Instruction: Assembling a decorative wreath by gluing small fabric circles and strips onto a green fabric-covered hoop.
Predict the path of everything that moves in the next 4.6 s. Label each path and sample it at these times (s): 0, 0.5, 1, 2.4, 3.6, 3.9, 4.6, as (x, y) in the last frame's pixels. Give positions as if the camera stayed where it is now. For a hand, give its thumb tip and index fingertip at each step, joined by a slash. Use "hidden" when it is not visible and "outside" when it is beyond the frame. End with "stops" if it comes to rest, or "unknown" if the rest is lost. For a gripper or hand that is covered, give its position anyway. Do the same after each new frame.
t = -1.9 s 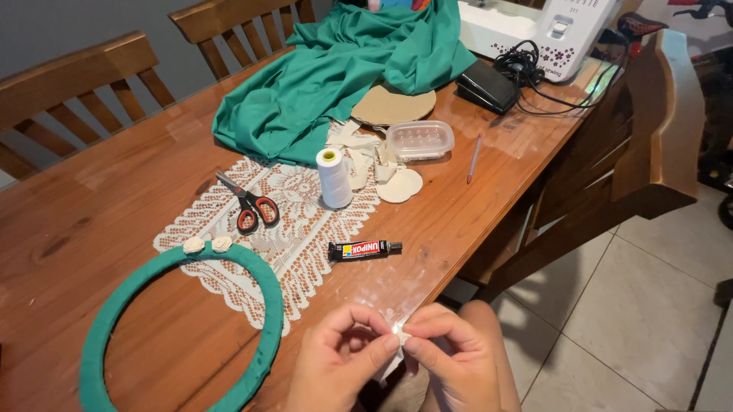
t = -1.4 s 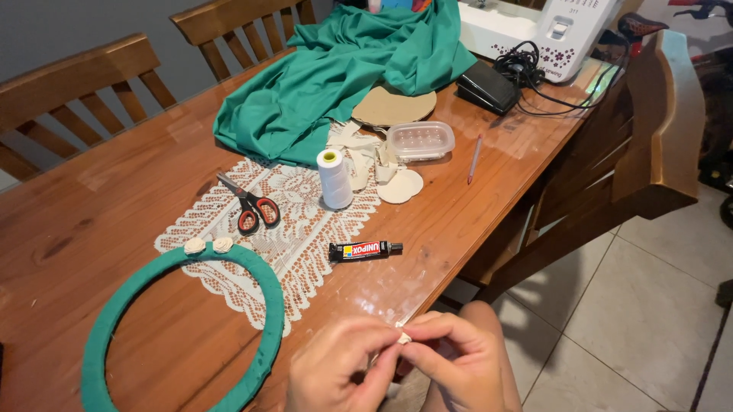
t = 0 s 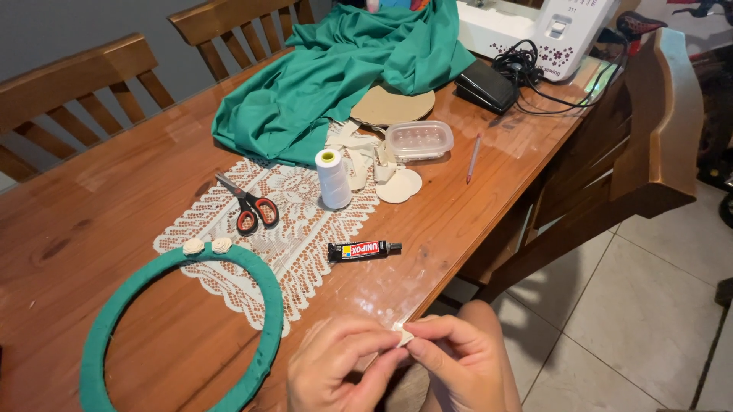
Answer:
cream fabric strip rosette: (402, 336) (403, 334) (397, 344) (426, 320) (412, 352) (415, 349) (407, 342)
left hand: (407, 345)/(400, 337) (385, 341)/(398, 333) (394, 344)/(390, 347) (307, 298)/(324, 286) (409, 348)/(407, 353) (414, 355)/(396, 336) (403, 348)/(406, 343)
right hand: (413, 347)/(412, 331) (410, 342)/(411, 330) (413, 338)/(410, 329) (458, 331)/(453, 325) (427, 347)/(422, 342) (424, 352)/(422, 340) (406, 360)/(410, 328)

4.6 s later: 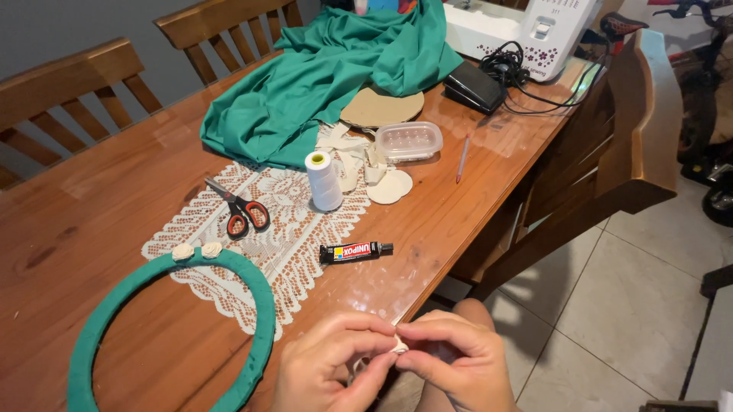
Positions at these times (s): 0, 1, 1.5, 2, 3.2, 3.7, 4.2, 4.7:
cream fabric strip rosette: (399, 344) (399, 351) (400, 349) (396, 344) (385, 338) (394, 346) (390, 357) (393, 342)
left hand: (394, 350)/(398, 346) (397, 357)/(383, 347) (389, 354)/(394, 348) (387, 349)/(390, 345) (376, 343)/(379, 343) (384, 348)/(387, 344) (392, 362)/(378, 353) (390, 345)/(391, 340)
right hand: (399, 362)/(402, 330) (406, 357)/(403, 342) (402, 360)/(399, 341) (408, 348)/(403, 338) (391, 358)/(389, 336) (402, 352)/(398, 337) (401, 358)/(394, 347) (401, 355)/(397, 334)

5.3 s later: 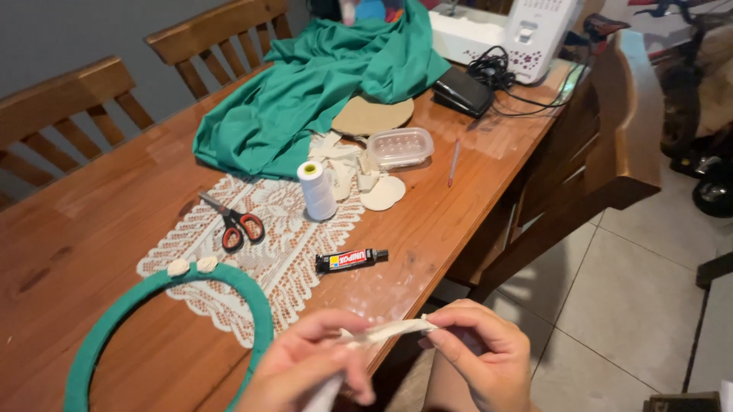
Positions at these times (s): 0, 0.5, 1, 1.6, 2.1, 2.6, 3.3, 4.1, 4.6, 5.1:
cream fabric strip rosette: (401, 328) (422, 361) (392, 389) (370, 404) outside (368, 397) (368, 403) (362, 404) (363, 403) (365, 409)
left hand: (347, 351)/(361, 331) (412, 377)/(388, 326) (383, 390)/(391, 369) (371, 400)/(370, 396) (361, 400)/(361, 397) (361, 403)/(365, 399) outside/(368, 402) (351, 405)/(356, 399) (353, 403)/(357, 402) (359, 405)/(361, 410)
right hand: (432, 335)/(431, 324) (432, 361)/(432, 351) (395, 392)/(393, 383) (384, 401)/(381, 389) (372, 403)/(367, 383) (375, 403)/(380, 392) (381, 405)/(383, 392) (371, 405)/(372, 396) (370, 407)/(371, 398) outside/(368, 403)

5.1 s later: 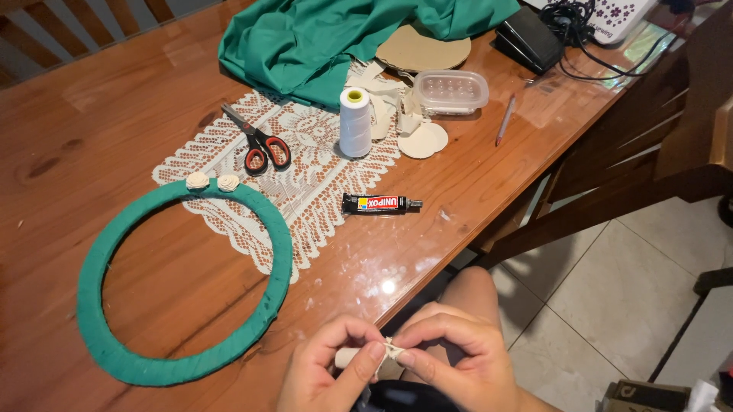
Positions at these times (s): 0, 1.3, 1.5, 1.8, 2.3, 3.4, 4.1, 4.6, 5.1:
cream fabric strip rosette: (391, 351) (392, 349) (393, 347) (393, 348) (419, 320) (420, 349) (413, 348) (406, 348) (414, 347)
left hand: (382, 346)/(382, 351) (397, 352)/(395, 342) (392, 346)/(394, 342) (371, 347)/(387, 342) (214, 351)/(194, 299) (408, 348)/(409, 344) (411, 352)/(400, 347) (408, 350)/(405, 350) (388, 347)/(410, 339)
right hand: (399, 357)/(398, 346) (403, 352)/(404, 340) (399, 354)/(399, 330) (406, 353)/(402, 341) (455, 327)/(451, 318) (433, 351)/(429, 343) (421, 352)/(420, 342) (411, 356)/(416, 340) (418, 349)/(419, 341)

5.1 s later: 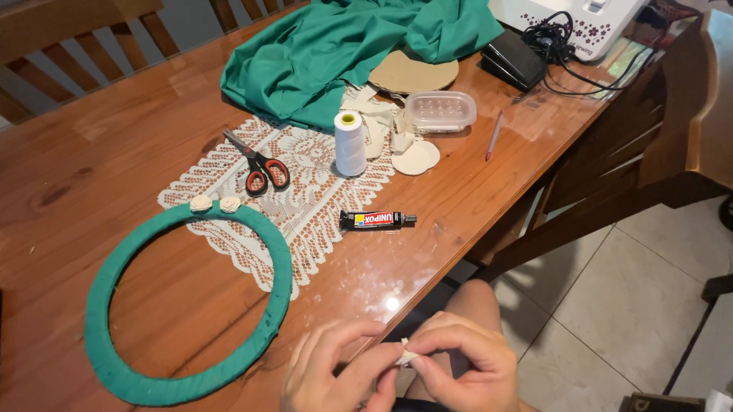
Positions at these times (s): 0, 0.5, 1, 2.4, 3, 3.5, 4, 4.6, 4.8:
cream fabric strip rosette: (405, 356) (407, 332) (432, 354) (399, 362) (403, 367) (402, 360) (394, 358) (398, 371) (398, 370)
left hand: (380, 356)/(401, 348) (310, 349)/(302, 309) (421, 352)/(425, 350) (395, 357)/(398, 361) (394, 368)/(391, 365) (400, 360)/(401, 358) (392, 355)/(398, 348) (390, 370)/(385, 363) (393, 367)/(387, 364)
right hand: (410, 357)/(411, 350) (445, 345)/(443, 338) (437, 354)/(438, 348) (401, 376)/(408, 347) (416, 366)/(412, 355) (410, 362)/(411, 353) (402, 360)/(399, 343) (410, 371)/(406, 359) (409, 368)/(406, 358)

